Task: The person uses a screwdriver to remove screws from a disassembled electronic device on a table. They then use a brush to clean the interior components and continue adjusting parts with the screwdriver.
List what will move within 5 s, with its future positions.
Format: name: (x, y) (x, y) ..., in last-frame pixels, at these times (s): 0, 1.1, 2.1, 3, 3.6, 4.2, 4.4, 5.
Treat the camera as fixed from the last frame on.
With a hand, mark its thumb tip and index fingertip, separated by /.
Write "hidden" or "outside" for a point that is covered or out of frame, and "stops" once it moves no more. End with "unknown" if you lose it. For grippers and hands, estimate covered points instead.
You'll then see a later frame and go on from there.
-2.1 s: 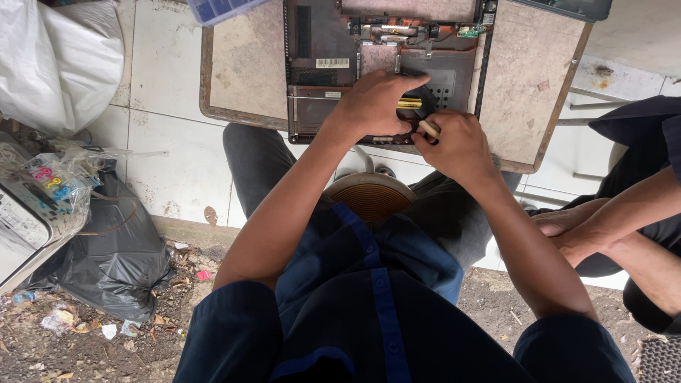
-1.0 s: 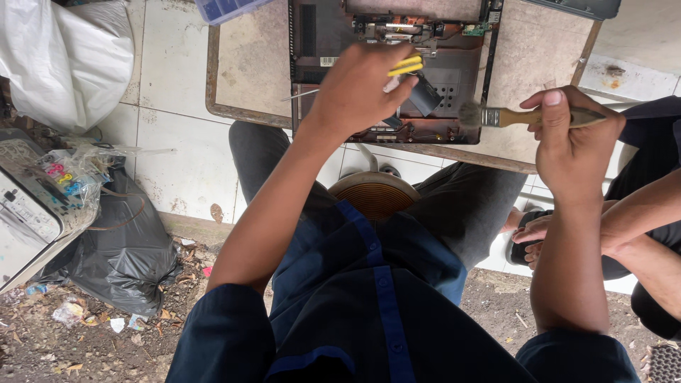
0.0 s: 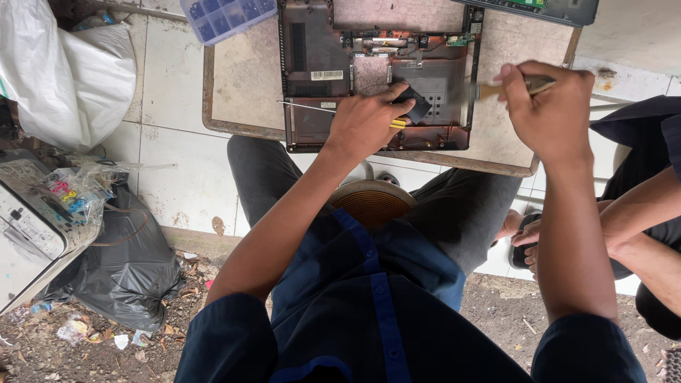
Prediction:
yellow and black screwdriver: (393, 122) (394, 120) (280, 80) stops
wooden-handled paintbrush: (496, 90) (492, 48) (351, 133) (354, 123) (367, 127) (405, 128) (411, 133) (433, 158)
left hand: (393, 123)/(411, 104) (392, 121)/(412, 104) (312, 97)/(291, 68) (308, 110)/(294, 71) stops
right hand: (507, 65)/(495, 84) (488, 33)/(481, 51) (357, 128)/(353, 126) (357, 96)/(351, 113) (364, 103)/(364, 125) (402, 102)/(396, 124) (406, 116)/(401, 127) (431, 124)/(431, 150)

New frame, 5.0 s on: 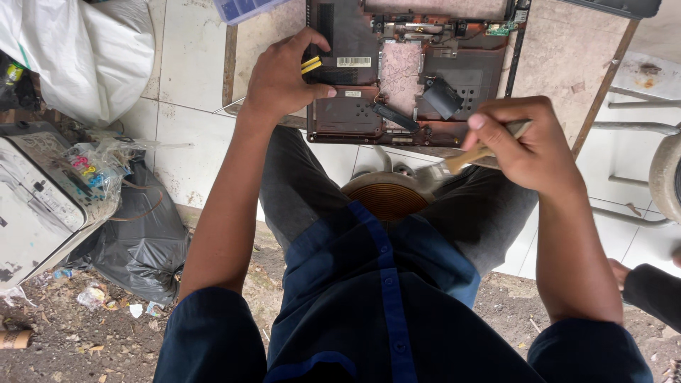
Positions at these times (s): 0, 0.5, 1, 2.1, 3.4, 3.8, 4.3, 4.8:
yellow and black screwdriver: (309, 66) (308, 63) (308, 63) (307, 62) (306, 60) (328, 96) (336, 127) (316, 120)
wooden-handled paintbrush: (468, 156) (485, 126) (586, 91) (565, 69) stops
narrow black speaker bar: (395, 116) (395, 116) (395, 116) (395, 116) (396, 113) (379, 119) (356, 115) (361, 117)
left hand: (333, 95)/(322, 52) (333, 94)/(323, 51) (333, 94)/(323, 51) (333, 94)/(322, 55) (331, 95)/(321, 54) (355, 112)/(354, 77) (356, 126)/(363, 107) (355, 128)/(359, 106)
right hand: (467, 119)/(464, 147) (457, 118)/(455, 118) outside/(626, 75) (556, 101)/(568, 86) (409, 112)/(403, 106) (398, 123)/(391, 115) (407, 119)/(404, 99) (381, 125)/(380, 106)

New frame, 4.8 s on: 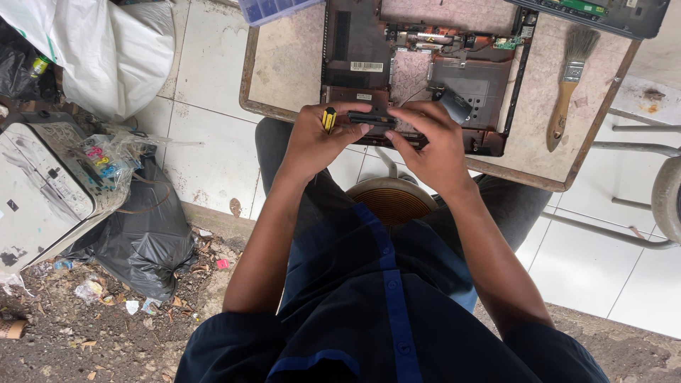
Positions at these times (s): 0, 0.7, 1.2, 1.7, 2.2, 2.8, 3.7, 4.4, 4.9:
yellow and black screwdriver: (329, 119) (323, 129) (289, 135) (288, 135) (289, 136) (292, 135) (293, 135) (293, 135) (298, 132)
narrow black speaker bar: (371, 119) (359, 131) (349, 135) (347, 135) (340, 135) (340, 135) (340, 137) (342, 137) (353, 140)
left hand: (365, 129)/(370, 109) (343, 133)/(344, 121) (317, 131)/(316, 122) (315, 132)/(318, 125) (317, 133)/(320, 125) (319, 132)/(320, 123) (319, 132)/(320, 123) (322, 132)/(318, 124) (333, 136)/(324, 129)
right hand: (390, 128)/(391, 109) (383, 133)/(378, 122) (375, 140)/(371, 131) (372, 142)/(368, 135) (347, 141)/(340, 133) (342, 141)/(341, 133) (343, 144)/(338, 137) (342, 144)/(337, 135) (370, 108)/(364, 96)

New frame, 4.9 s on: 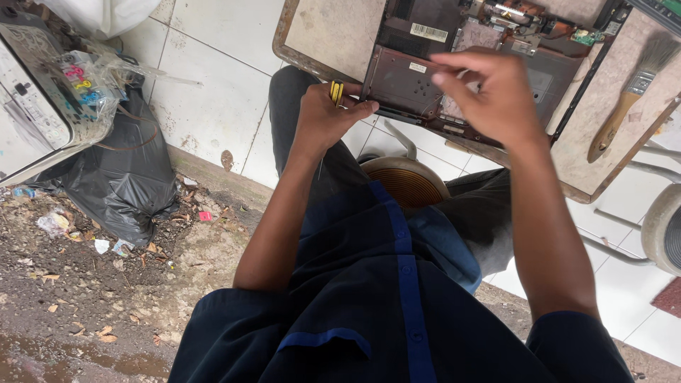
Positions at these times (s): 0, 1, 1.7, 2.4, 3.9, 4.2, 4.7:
yellow and black screwdriver: (336, 94) (335, 94) (377, 134) (332, 120) (358, 121) (359, 120) (341, 106)
left hand: (377, 105)/(364, 95) (373, 102)/(357, 82) (388, 115)/(392, 114) (366, 115)/(365, 97) (380, 109)/(367, 87) (382, 109)/(365, 88) (376, 115)/(360, 92)
right hand: (432, 82)/(427, 66) (427, 125)/(422, 122) (428, 124)/(423, 123) (409, 118)/(410, 115) (410, 117)/(408, 111) (404, 119)/(406, 110) (397, 117)/(399, 113)

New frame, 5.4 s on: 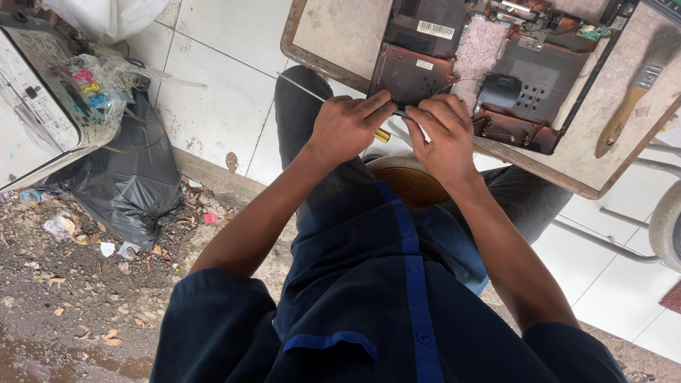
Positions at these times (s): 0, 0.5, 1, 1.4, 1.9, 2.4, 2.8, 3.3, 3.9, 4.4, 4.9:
yellow and black screwdriver: (379, 134) (378, 133) (377, 130) (379, 118) (381, 107) (386, 111) (393, 110) (297, 71) (432, 195) (554, 177) (647, 183)
narrow black speaker bar: (400, 111) (408, 112) (411, 115) (413, 115) (410, 114) (416, 115) (417, 116) (400, 112) stops
left hand: (375, 108)/(396, 103) (383, 111)/(394, 107) (389, 113)/(392, 110) (396, 111)/(394, 108) (394, 109)/(392, 106) (400, 110)/(405, 105) (402, 111)/(405, 110) (342, 61)/(338, 64) (463, 190)/(455, 194) (496, 202)/(511, 157) (505, 107)/(513, 110)
right hand: (406, 114)/(407, 109) (430, 121)/(430, 113) (464, 117)/(462, 109) (464, 116)/(462, 111) (461, 117)/(458, 114) (463, 117)/(461, 113) (453, 116)/(451, 113) (454, 115)/(453, 114) (442, 197)/(428, 176) (530, 185)/(507, 187) (612, 177)/(600, 186)

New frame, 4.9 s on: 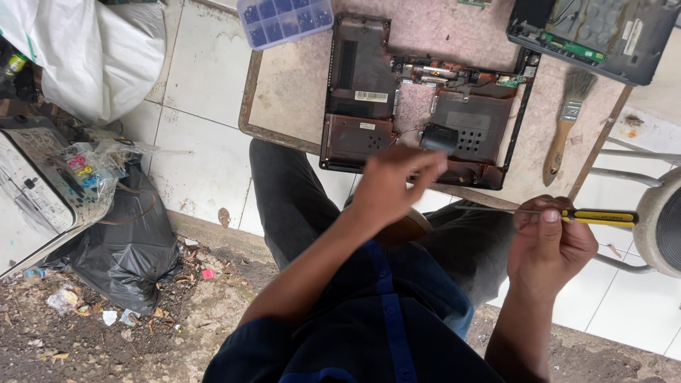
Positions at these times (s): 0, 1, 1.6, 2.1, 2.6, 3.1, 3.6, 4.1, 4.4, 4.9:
yellow and black screwdriver: (580, 215) (580, 246) (558, 194) (494, 218) (497, 217) (486, 222) (501, 223) (490, 208) (496, 207) (497, 207)
tiny screw: hidden hidden hidden (372, 109) (373, 104) (373, 104) (386, 115) (378, 107) (382, 105) (384, 106)
left hand: (437, 161)/(445, 163) (445, 33)/(459, 23) (355, 100)/(349, 83) (365, 112)/(356, 96) (368, 110)/(359, 93) (368, 111)/(356, 88) (380, 121)/(378, 92) (373, 114)/(368, 81) stops
right hand: (549, 211)/(542, 220) (558, 234)/(558, 230) (547, 165)/(549, 174) (470, 203)/(479, 210) (472, 201)/(481, 210) (459, 205)/(473, 210) (478, 211)/(488, 213) (475, 199)/(483, 197) (480, 198)/(490, 197) (484, 196)/(494, 197)

